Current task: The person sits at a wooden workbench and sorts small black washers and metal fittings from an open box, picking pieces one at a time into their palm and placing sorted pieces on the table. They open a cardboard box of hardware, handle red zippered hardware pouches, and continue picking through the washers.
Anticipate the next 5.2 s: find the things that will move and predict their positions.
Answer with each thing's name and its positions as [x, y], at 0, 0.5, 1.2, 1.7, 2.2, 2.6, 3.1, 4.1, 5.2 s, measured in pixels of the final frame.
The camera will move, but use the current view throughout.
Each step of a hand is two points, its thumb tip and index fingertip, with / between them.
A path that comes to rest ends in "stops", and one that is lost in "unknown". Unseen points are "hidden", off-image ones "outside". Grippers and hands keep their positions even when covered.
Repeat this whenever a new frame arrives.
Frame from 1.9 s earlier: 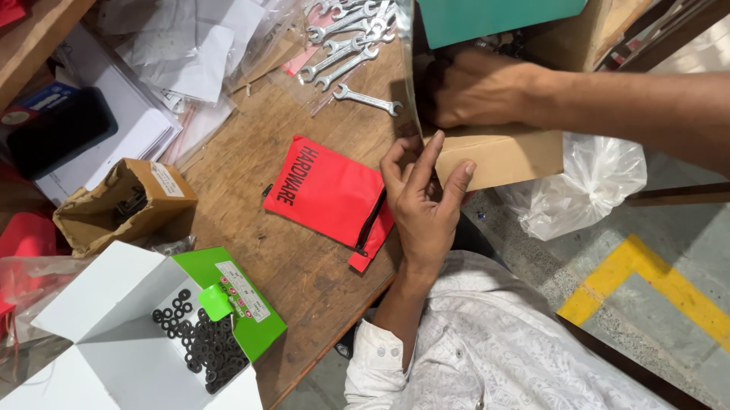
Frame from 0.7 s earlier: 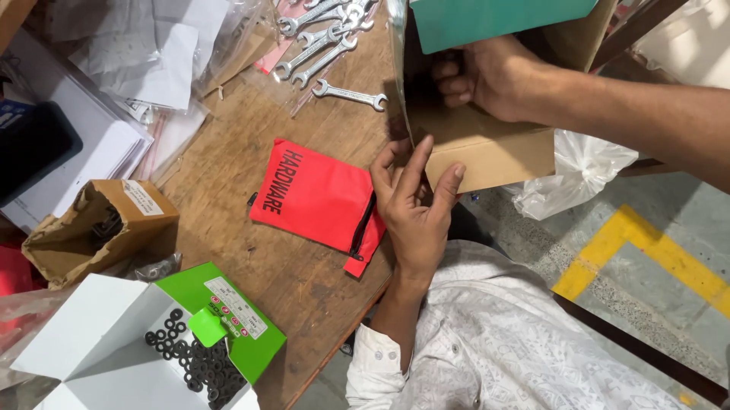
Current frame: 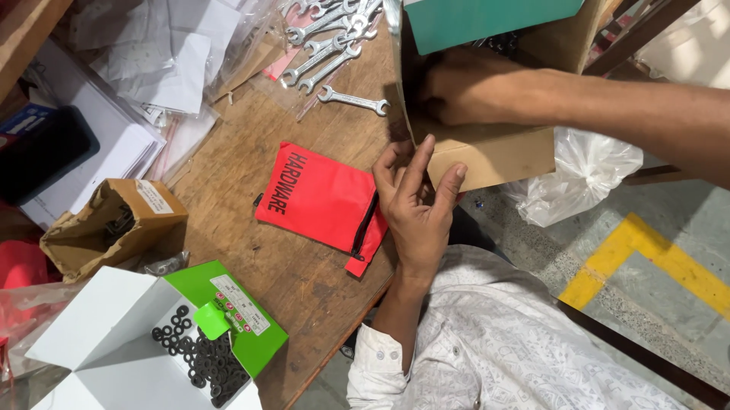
green cardboard box with brown interior: [497, 82] [491, 79] [481, 78] stops
right hand: [434, 109]/[420, 104] [439, 95]/[440, 91] [438, 85]/[420, 69] [437, 96]/[424, 84] [438, 99]/[426, 89] [443, 92]/[419, 89] [442, 95]/[427, 91] [443, 33]/[454, 59] [433, 101]/[419, 88]

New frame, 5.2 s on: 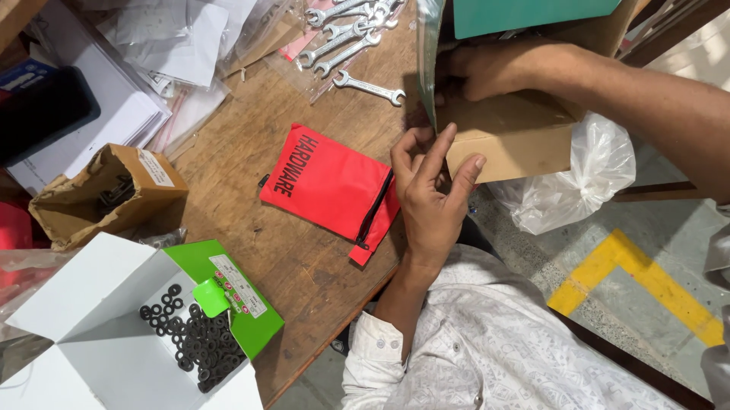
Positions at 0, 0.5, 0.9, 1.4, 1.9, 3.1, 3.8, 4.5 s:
green cardboard box with brown interior: [520, 68] [524, 68] [530, 69] [522, 65] [521, 63] [510, 51] [470, 42] [470, 42]
handful of black nuts: hidden hidden hidden hidden hidden hidden [381, 240] [348, 232]
left hand: [478, 160]/[454, 127] [480, 161]/[454, 129] [478, 160]/[456, 131] [479, 157]/[453, 127] [480, 159]/[454, 126] [486, 142]/[464, 107] [348, 221]/[369, 179] [271, 258]/[281, 250]
right hand: [448, 96]/[434, 82] [473, 92]/[467, 91] [459, 60]/[473, 77] [453, 60]/[457, 66] [447, 91]/[453, 84] [698, 81]/[690, 112] [421, 223]/[373, 215] [358, 186]/[328, 207]

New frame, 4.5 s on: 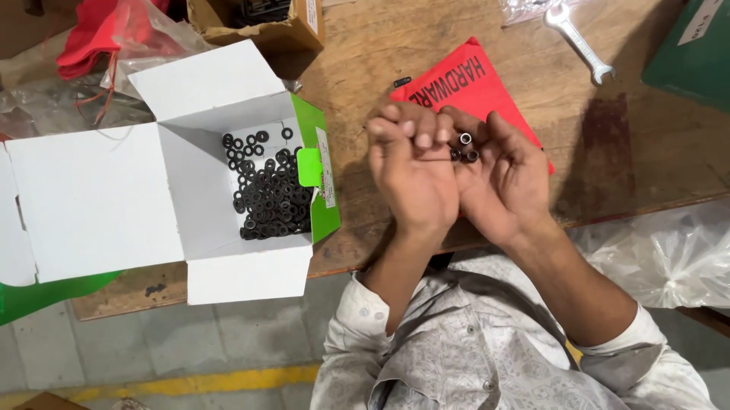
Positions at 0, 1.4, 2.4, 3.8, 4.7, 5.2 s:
handful of black nuts: [463, 149] [457, 129] [452, 139] [465, 138] [473, 126] [471, 128]
single black nut: hidden hidden [402, 147] hidden [387, 29] [387, 29]
left hand: [387, 120]/[398, 120] [370, 151]/[385, 122] [382, 192]/[399, 121] [393, 26]/[385, 20] [388, 169]/[407, 107] [404, 160]/[400, 105]
right hand: [498, 114]/[453, 115] [467, 123]/[437, 97] [515, 99]/[442, 109] [496, 108]/[445, 105] [523, 103]/[460, 91] [513, 102]/[459, 95]

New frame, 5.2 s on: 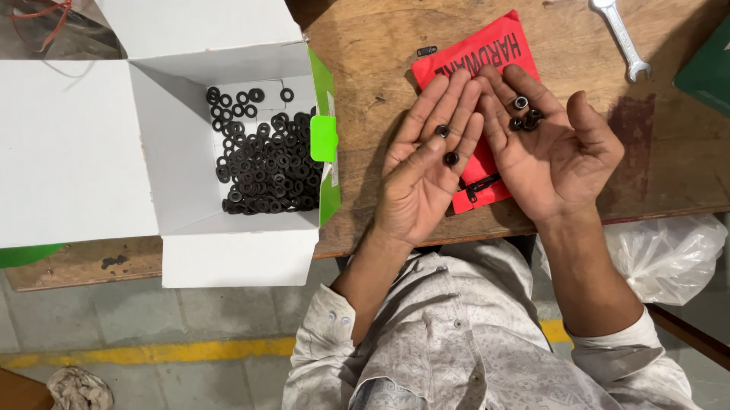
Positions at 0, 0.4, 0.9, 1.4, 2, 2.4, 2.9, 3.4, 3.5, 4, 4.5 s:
red zippered HARDWARE pouch: [479, 97] [479, 97] [479, 97] [479, 97] [479, 97] [479, 97] [479, 97] [503, 84] [506, 88] [579, 73] [601, 60]
handful of black nuts: [524, 115] [528, 114] [534, 110] [532, 113] [527, 119] [529, 119] [573, 134] [619, 149] [620, 187] [590, 122] hidden
left hand: [446, 143]/[445, 76] [456, 153]/[441, 79] [445, 152]/[438, 77] [445, 151]/[437, 76] [449, 156]/[439, 77] [406, 124]/[447, 71] [533, 147]/[550, 46] [526, 159]/[525, 136] [526, 144]/[524, 134] [602, 116]/[610, 98] [575, 76]/[585, 54]
right hand: [590, 92]/[512, 74] [590, 90]/[514, 72] [521, 136]/[511, 66] [543, 134]/[511, 69] [545, 109]/[510, 72] [596, 80]/[512, 73] [540, 106]/[506, 79] [695, 113]/[606, 105] [694, 143]/[603, 138] [679, 77]/[605, 62] outside/[590, 21]

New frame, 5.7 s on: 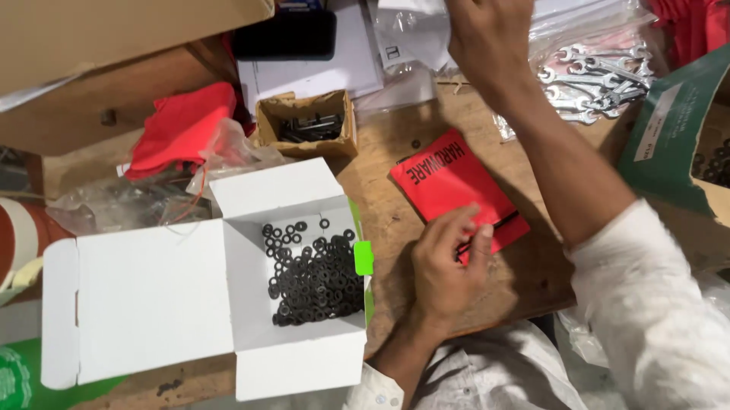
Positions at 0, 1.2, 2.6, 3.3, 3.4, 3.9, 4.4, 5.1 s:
red zippered HARDWARE pouch: [459, 194] [459, 194] [459, 194] [459, 194] [459, 194] [493, 198] [518, 194] [517, 201]
clear plastic bag with instruction sheet: hidden [488, 225] [492, 219] [529, 286] [536, 286] [580, 258] [528, 262] [525, 249]
left hand: [487, 229]/[471, 202] [401, 222]/[450, 204] [461, 238]/[434, 194] [483, 268]/[476, 271] [490, 264]/[489, 256] [491, 230]/[488, 218] [522, 217]/[515, 207] [511, 227]/[508, 215]

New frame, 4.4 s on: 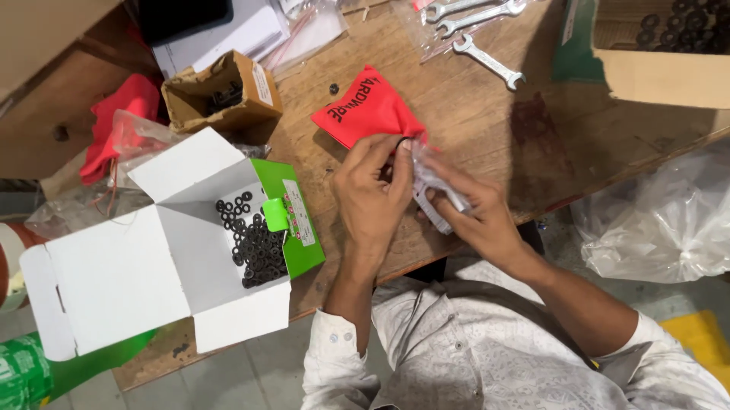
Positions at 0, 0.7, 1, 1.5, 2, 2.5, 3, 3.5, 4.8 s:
red zippered HARDWARE pouch: [372, 120] [374, 125] [375, 130] [386, 130] [403, 128] [394, 134] [393, 140] [380, 144] hidden
clear plastic bag with instruction sheet: [436, 188] [429, 175] [433, 172] [435, 167] hidden hidden hidden hidden hidden
left hand: [405, 143]/[400, 134] [398, 156]/[394, 144] [413, 160]/[408, 145] [417, 170]/[418, 150] [424, 151]/[420, 112] [400, 203]/[377, 169] [402, 207]/[377, 174] [372, 211]/[352, 192] [398, 211]/[396, 195]
right hand: [441, 194]/[432, 149] [423, 175]/[422, 146] [426, 157]/[439, 142] [429, 177]/[440, 128] [430, 182]/[434, 114] [418, 208]/[410, 186] [420, 209]/[411, 191] [449, 160]/[452, 151] [711, 77]/outside

